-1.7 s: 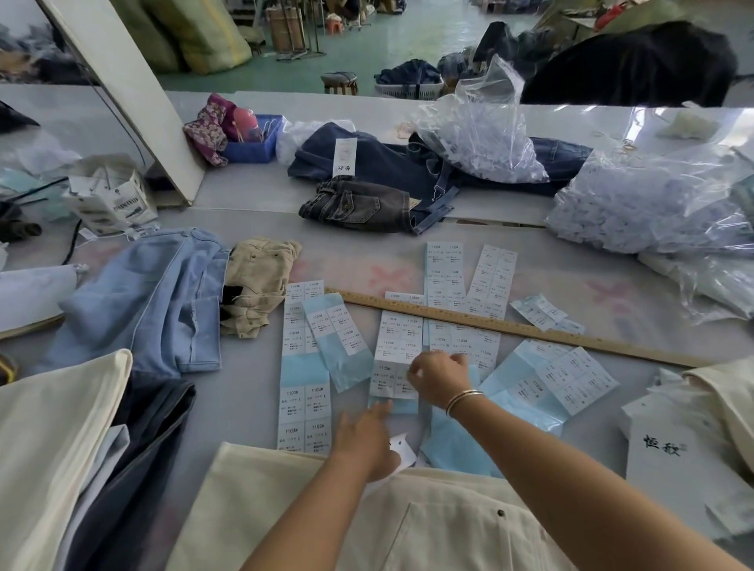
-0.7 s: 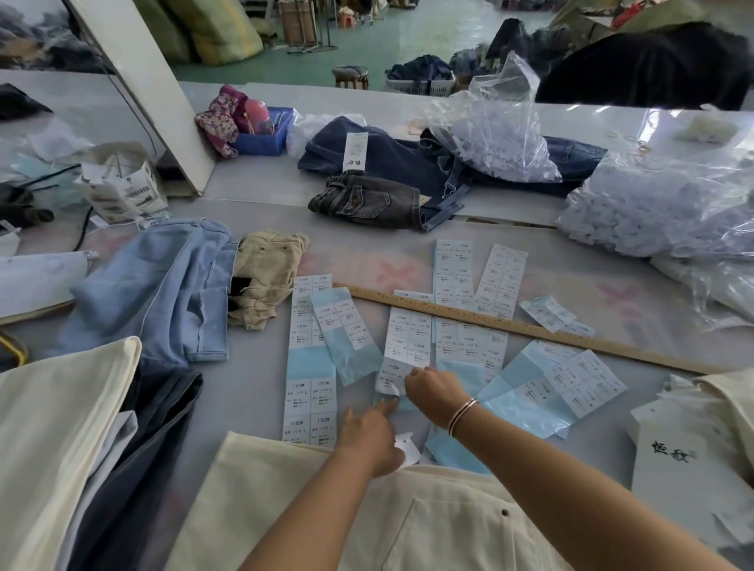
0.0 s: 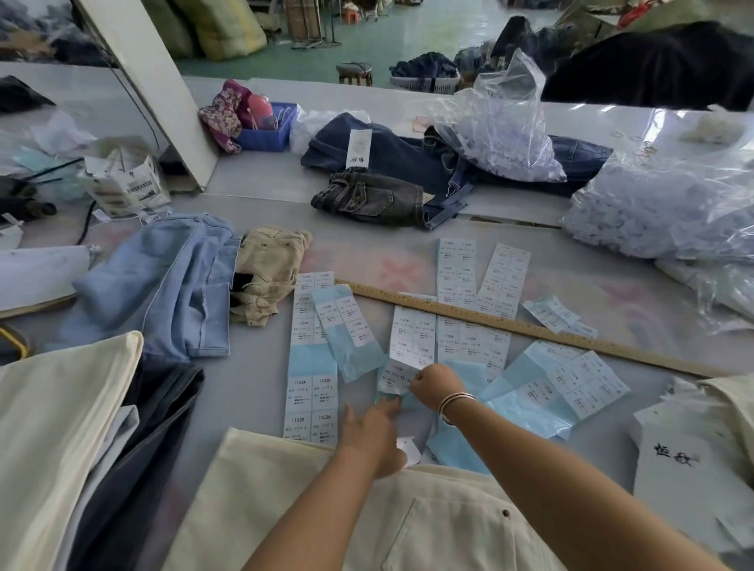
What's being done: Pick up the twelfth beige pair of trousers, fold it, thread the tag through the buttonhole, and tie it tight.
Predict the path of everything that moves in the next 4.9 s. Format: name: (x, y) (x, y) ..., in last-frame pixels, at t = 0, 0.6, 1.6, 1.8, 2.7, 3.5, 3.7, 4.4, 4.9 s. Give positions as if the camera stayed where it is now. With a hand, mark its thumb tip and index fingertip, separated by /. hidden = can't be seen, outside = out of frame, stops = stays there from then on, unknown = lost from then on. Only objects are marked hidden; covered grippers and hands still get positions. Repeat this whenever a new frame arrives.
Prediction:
white hang tag: (406, 452) (407, 452) (421, 468) (458, 522) outside (552, 545) outside outside outside
small white sticker label: (411, 380) (413, 380) (488, 465) (475, 526) outside (555, 547) outside hidden hidden
left hand: (404, 444)/(399, 391) (399, 445)/(395, 396) (401, 447)/(418, 449) (436, 488)/(465, 490) (542, 543)/(547, 541) (552, 504)/(560, 510) (616, 520)/(626, 526) outside outside
right hand: (417, 381)/(420, 391) (413, 374)/(417, 379) (515, 495)/(502, 484) (498, 564)/(489, 543) outside/(738, 453) outside/(744, 390) (740, 460)/outside outside outside/(605, 549)

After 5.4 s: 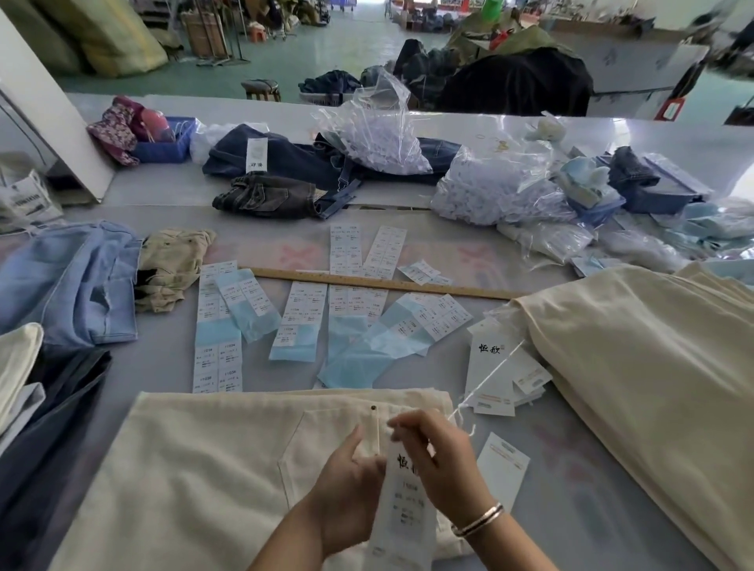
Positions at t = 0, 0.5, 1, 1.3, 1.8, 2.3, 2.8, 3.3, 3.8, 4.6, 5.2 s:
white hang tag: (404, 500) (429, 489) (455, 476) (471, 469) (451, 486) (432, 475) (430, 475) (420, 474) (427, 467) (421, 474) (420, 476)
small white sticker label: (408, 499) hidden hidden hidden (451, 486) (430, 470) (428, 470) (419, 470) (425, 464) (419, 471) (417, 471)
white tag string: (448, 424) (451, 433) (456, 416) (459, 403) (463, 415) (427, 413) (421, 414) (415, 411) (412, 400) (394, 404) (388, 398)
white tag string: (492, 373) (466, 403) (466, 324) (439, 305) stops
left hand: (373, 421)/(422, 464) (467, 405)/(473, 412) (475, 339)/(458, 313) (470, 436)/(472, 464) (447, 457)/(457, 457) (417, 416)/(419, 408) (413, 404)/(413, 405) (411, 410)/(418, 405) (405, 392)/(408, 393) (386, 395)/(383, 398) (374, 388)/(385, 402)
right hand: (397, 425)/(387, 424) (406, 460)/(408, 469) (451, 449)/(440, 444) (465, 405)/(457, 405) (460, 410)/(443, 411) (445, 412)/(432, 415) (423, 420)/(423, 431) (417, 418)/(409, 431) (421, 402)/(417, 393) (395, 398)/(393, 403) (391, 401)/(387, 396)

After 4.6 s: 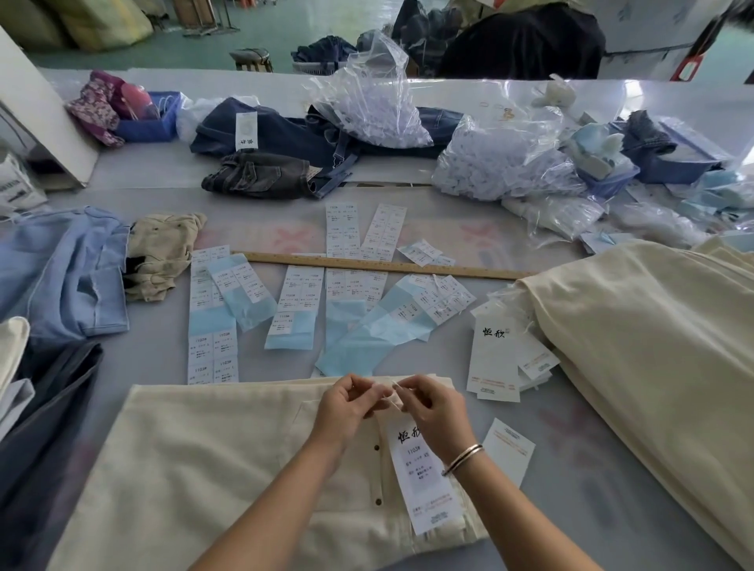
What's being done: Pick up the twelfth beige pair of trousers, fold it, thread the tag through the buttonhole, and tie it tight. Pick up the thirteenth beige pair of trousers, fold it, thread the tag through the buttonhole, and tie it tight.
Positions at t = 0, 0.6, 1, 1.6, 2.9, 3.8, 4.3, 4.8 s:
left hand: (385, 386)/(382, 389) (373, 380)/(384, 393) (376, 383)/(387, 396) (382, 385)/(392, 398) (143, 499)/(97, 501) (272, 292)/(307, 284) (268, 305)/(284, 308) (190, 408)/(201, 409)
right hand: (394, 389)/(393, 394) (390, 392)/(386, 388) (392, 393)/(389, 392) (391, 392)/(387, 391) (280, 476)/(266, 456) unknown

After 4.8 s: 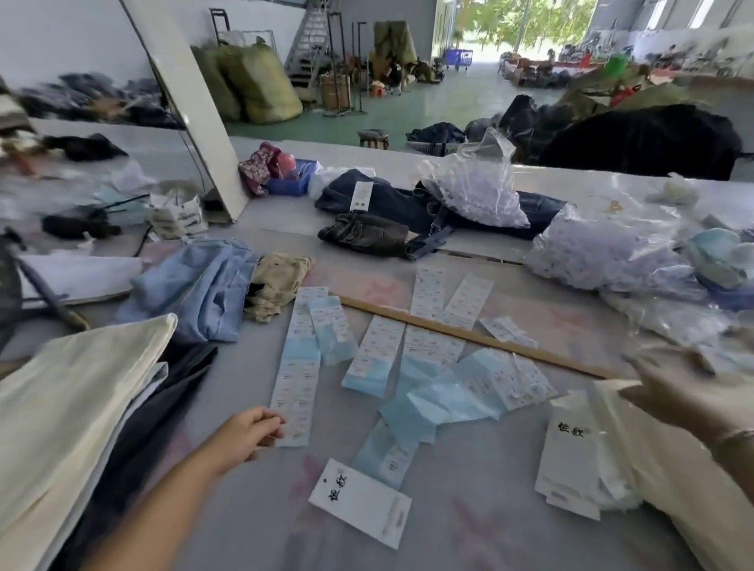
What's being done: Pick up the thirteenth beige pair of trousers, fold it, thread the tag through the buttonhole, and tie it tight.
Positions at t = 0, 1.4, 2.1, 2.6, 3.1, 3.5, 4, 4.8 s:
beige trousers: (59, 424) outside outside (147, 486) (295, 516) (360, 529) (356, 498) (356, 498)
stack of white hang tags: (577, 457) (577, 457) (577, 457) (577, 457) (577, 457) (577, 457) (563, 443) (569, 434)
left hand: (276, 422)/(285, 425) (89, 370)/(90, 376) (36, 280)/(40, 188) unknown
right hand: (609, 389)/(613, 356) (144, 348)/(153, 361) (62, 318)/(41, 308) unknown

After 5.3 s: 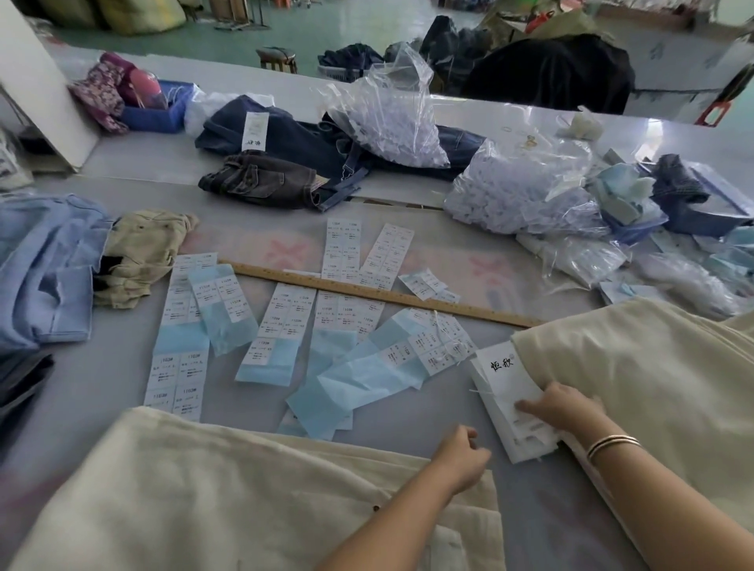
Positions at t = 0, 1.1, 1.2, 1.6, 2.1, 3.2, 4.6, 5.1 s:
stack of white hang tags: (515, 400) (416, 387) (424, 387) (446, 388) stops
white hang tag: hidden (418, 375) (426, 376) (453, 379) (359, 398) (341, 428) (342, 452) (353, 445)
blue sticker backing sheet: (379, 369) (379, 369) (379, 369) (379, 369) (379, 369) (355, 358) (331, 354) (331, 354)
small white sticker label: hidden hidden hidden hidden hidden (358, 338) (348, 458) (355, 447)
left hand: (484, 450)/(471, 432) (409, 423)/(410, 394) (416, 428)/(415, 393) (436, 428)/(436, 390) (354, 374)/(364, 379) (335, 424)/(339, 409) (344, 430)/(354, 428) (348, 427)/(358, 426)
right hand: (514, 395)/(544, 391) (422, 399)/(440, 401) (429, 400)/(444, 403) (467, 390)/(463, 402) (376, 423)/(373, 428) (350, 363)/(350, 352) (354, 508)/(352, 488) (505, 372)/(503, 357)

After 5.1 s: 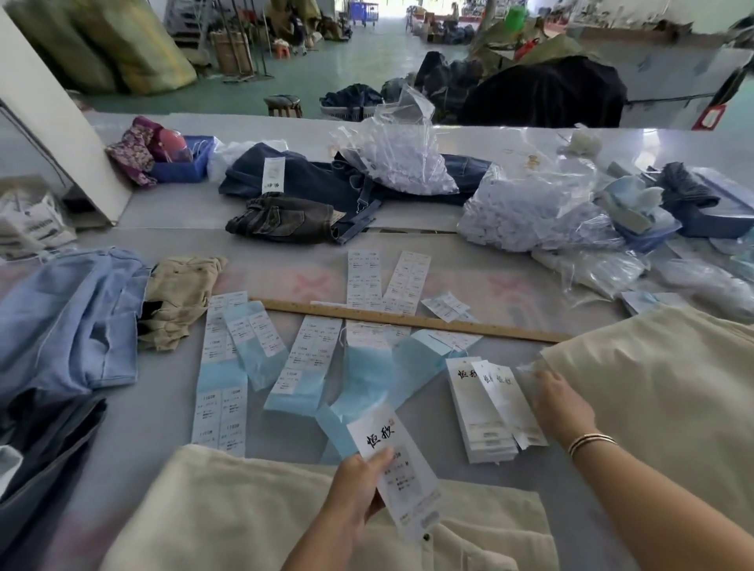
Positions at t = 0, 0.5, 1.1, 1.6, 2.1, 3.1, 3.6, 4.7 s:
white hang tag: (398, 471) (427, 471) (430, 482) (402, 470) (510, 413) (355, 507) (347, 532) outside
small white sticker label: (401, 473) (428, 476) (431, 487) (403, 474) hidden hidden (347, 536) outside
small clear bag of tag strings: (533, 379) (496, 382) (505, 373) (509, 375) (512, 376) (513, 384) stops
white tag string: hidden hidden hidden hidden (513, 340) (418, 391) (422, 470) (446, 556)
left hand: (392, 454)/(401, 452) (423, 456)/(429, 454) (424, 465)/(429, 463) (399, 452)/(405, 448) (504, 400)/(494, 401) (396, 454)/(391, 459) (360, 481)/(374, 485) (408, 550)/(430, 562)
right hand: (539, 389)/(535, 374) (466, 337)/(467, 343) (499, 374)/(494, 365) (519, 336)/(518, 341) (516, 342)/(510, 340) (434, 376)/(435, 379) (403, 477)/(408, 475) (405, 551)/(384, 551)

